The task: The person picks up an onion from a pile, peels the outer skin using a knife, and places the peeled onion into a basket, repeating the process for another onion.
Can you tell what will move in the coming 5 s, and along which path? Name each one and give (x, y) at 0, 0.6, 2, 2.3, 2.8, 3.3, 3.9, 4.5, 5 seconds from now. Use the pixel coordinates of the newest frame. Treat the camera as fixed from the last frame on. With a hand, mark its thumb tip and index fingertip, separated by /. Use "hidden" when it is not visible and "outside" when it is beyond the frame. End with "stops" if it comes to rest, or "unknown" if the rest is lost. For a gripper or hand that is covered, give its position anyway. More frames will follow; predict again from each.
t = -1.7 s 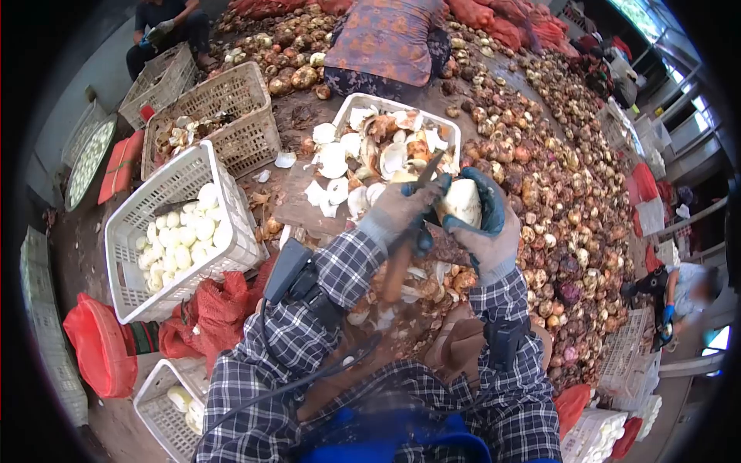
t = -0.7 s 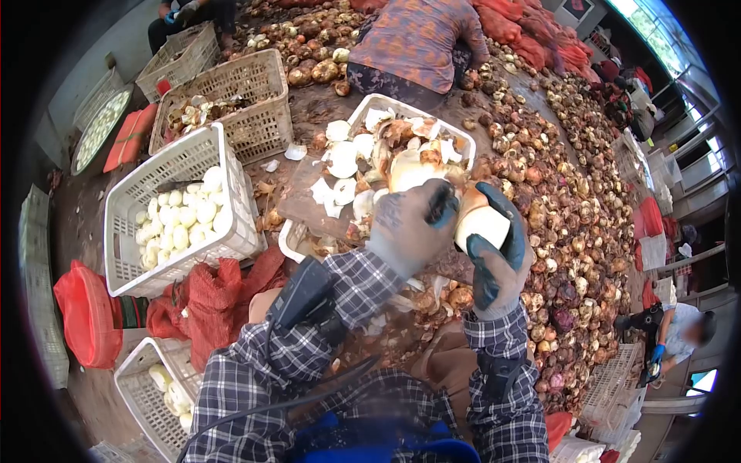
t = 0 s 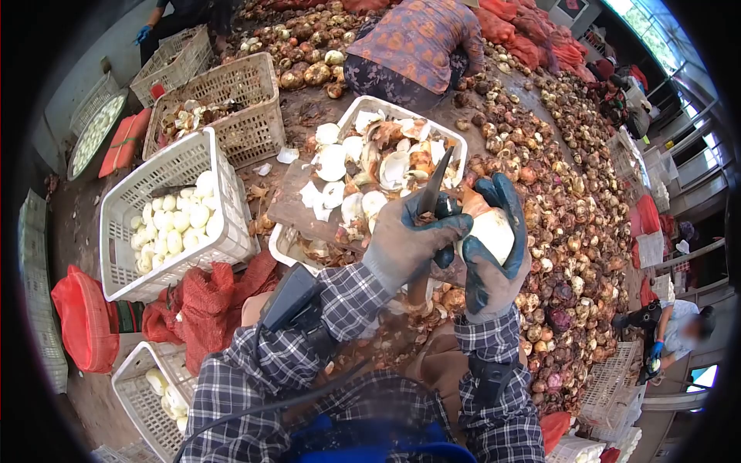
wooden-handled knife: (425, 220) (426, 216) (392, 226) (380, 248) (364, 277) (351, 298) (428, 270) (441, 234) (430, 230)
white peeled onion: (489, 234) (483, 239) (462, 229) (308, 290) (145, 431) hidden hidden hidden hidden
left hand: (463, 226)/(454, 209) (466, 234)/(456, 222) (407, 193)/(417, 192) (345, 252)/(355, 256) (339, 275)/(348, 271) (352, 265)/(366, 261) (415, 233)/(413, 234) (447, 239)/(443, 244) (435, 237)/(429, 241)
right hand: (469, 242)/(501, 191) (499, 240)/(487, 203) (505, 212)/(461, 193) (411, 218)/(351, 195) (360, 302)/(313, 248) (372, 351)/(375, 335) (442, 335)/(443, 324) (579, 339)/(582, 326) (507, 325)/(504, 330)

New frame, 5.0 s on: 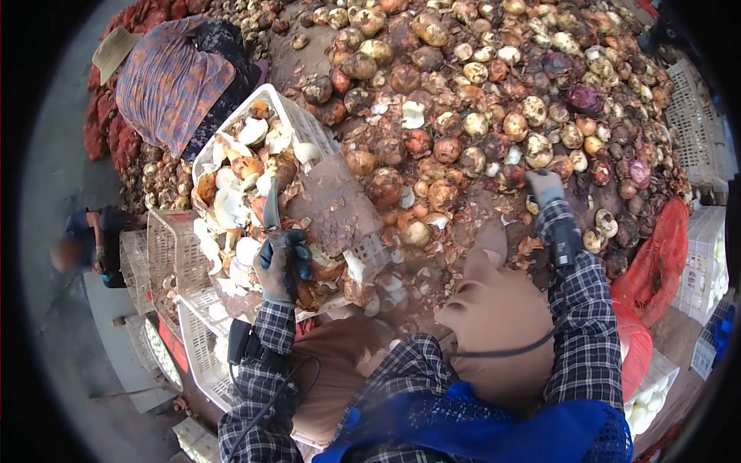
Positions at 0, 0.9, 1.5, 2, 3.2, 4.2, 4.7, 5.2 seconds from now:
wooden-handled knife: (276, 235) (273, 233) (272, 235) (273, 234) (274, 231) (273, 235) (304, 235) (246, 242)
brown-skinned onion: hidden hidden hidden hidden hidden (505, 128) (408, 107) (293, 233)
left hand: (280, 240)/(296, 235) (282, 238)/(296, 235) (283, 238)/(297, 235) (283, 238)/(297, 234) (286, 236)/(297, 232) (286, 236)/(297, 234) (308, 242)/(294, 222) (266, 247)/(257, 230)
right hand: (523, 169)/(528, 173) (374, 195)/(395, 176) (453, 175)/(470, 158) (475, 163)/(500, 155) (636, 117)/(634, 114) (507, 121)/(508, 115) (426, 85)/(401, 72) (292, 245)/(280, 209)

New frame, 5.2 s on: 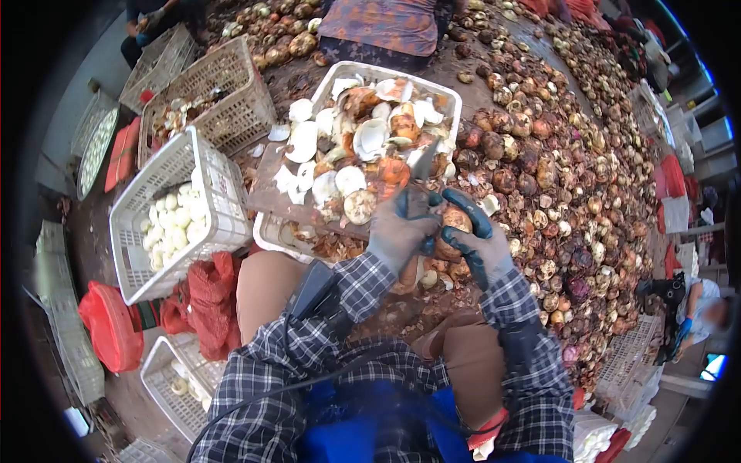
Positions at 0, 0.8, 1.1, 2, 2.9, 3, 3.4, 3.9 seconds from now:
wooden-handled knife: (416, 194) (381, 199) (398, 251) (422, 248) hidden hidden hidden (425, 250)
brown-skinned onion: (453, 227) (436, 240) (437, 231) (445, 236) (444, 233) (440, 232) (449, 223) (451, 225)
left hand: (437, 218)/(433, 198) (395, 198)/(394, 191) (405, 259)/(395, 232) (415, 279)/(407, 261) (396, 277)/(381, 259) (403, 273)/(386, 261) (408, 254)/(394, 249) (426, 269)/(415, 252)
right hand: (450, 234)/(452, 202) (425, 261)/(452, 210) (427, 252)/(453, 207) (433, 257)/(452, 215) (448, 242)/(458, 237) (446, 243)/(457, 239) (463, 211)/(461, 198) (460, 226)/(463, 200)

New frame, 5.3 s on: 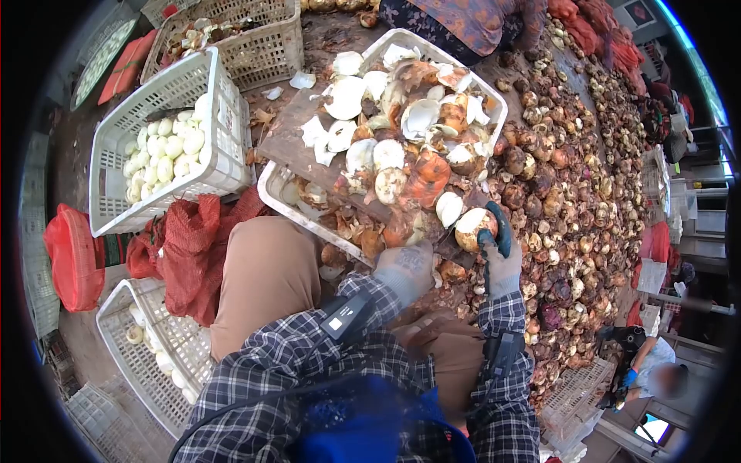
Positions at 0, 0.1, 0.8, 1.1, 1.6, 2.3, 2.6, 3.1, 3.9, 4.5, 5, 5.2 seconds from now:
wooden-handled knife: hidden hidden (455, 263) (455, 269) (456, 279) (457, 294) (462, 299) (471, 308) (465, 303) (461, 292) (450, 272) (443, 267)
brown-skinned onion: (476, 229) (477, 228) (533, 267) (543, 296) (529, 289) (500, 279) (527, 274) (524, 274) (523, 276) (505, 269) (510, 275) (507, 279)
left hand: (424, 274)/(417, 253) (423, 276)/(416, 251) (452, 285)/(468, 248) (449, 331)/(477, 291) (430, 326)/(458, 289) (436, 318)/(458, 284) (433, 330)/(457, 293) (445, 334)/(464, 286) (439, 331)/(455, 289) (425, 299)/(447, 262) (423, 294)/(440, 252) (432, 288)/(437, 257)
right hand: (482, 236)/(496, 208) (477, 237)/(500, 206) (566, 293)/(539, 232) (543, 338)/(559, 247) (521, 338)/(547, 239) (493, 310)/(507, 237) (549, 305)/(529, 233) (551, 305)/(526, 231) (548, 297)/(526, 232) (539, 278)/(510, 241) (510, 290)/(524, 248) (481, 291)/(530, 247)

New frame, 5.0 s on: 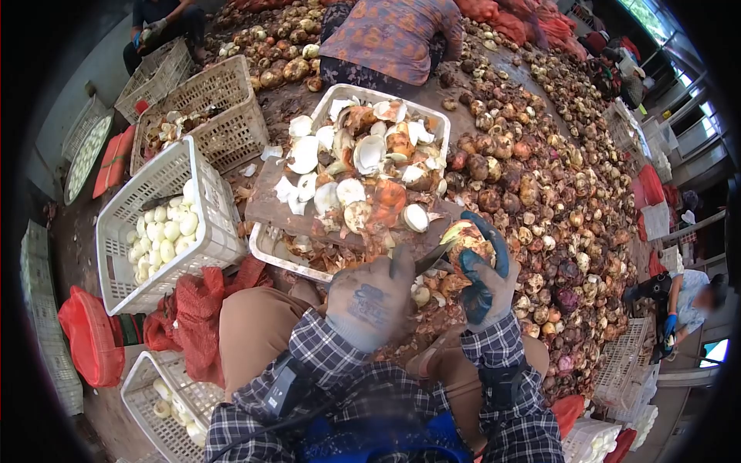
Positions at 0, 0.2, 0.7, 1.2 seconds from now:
wooden-handled knife: (417, 265) (406, 260) (410, 228) (401, 206)
brown-skinned onion: (469, 248) (467, 252) (472, 242) (469, 229)
left hand: (400, 292)/(401, 250) (401, 282)/(398, 253) (436, 230)/(423, 216) (435, 208)/(433, 201)
right hand: (471, 259)/(475, 221) (446, 270)/(478, 217) (490, 249)/(478, 213) (462, 261)/(480, 199)

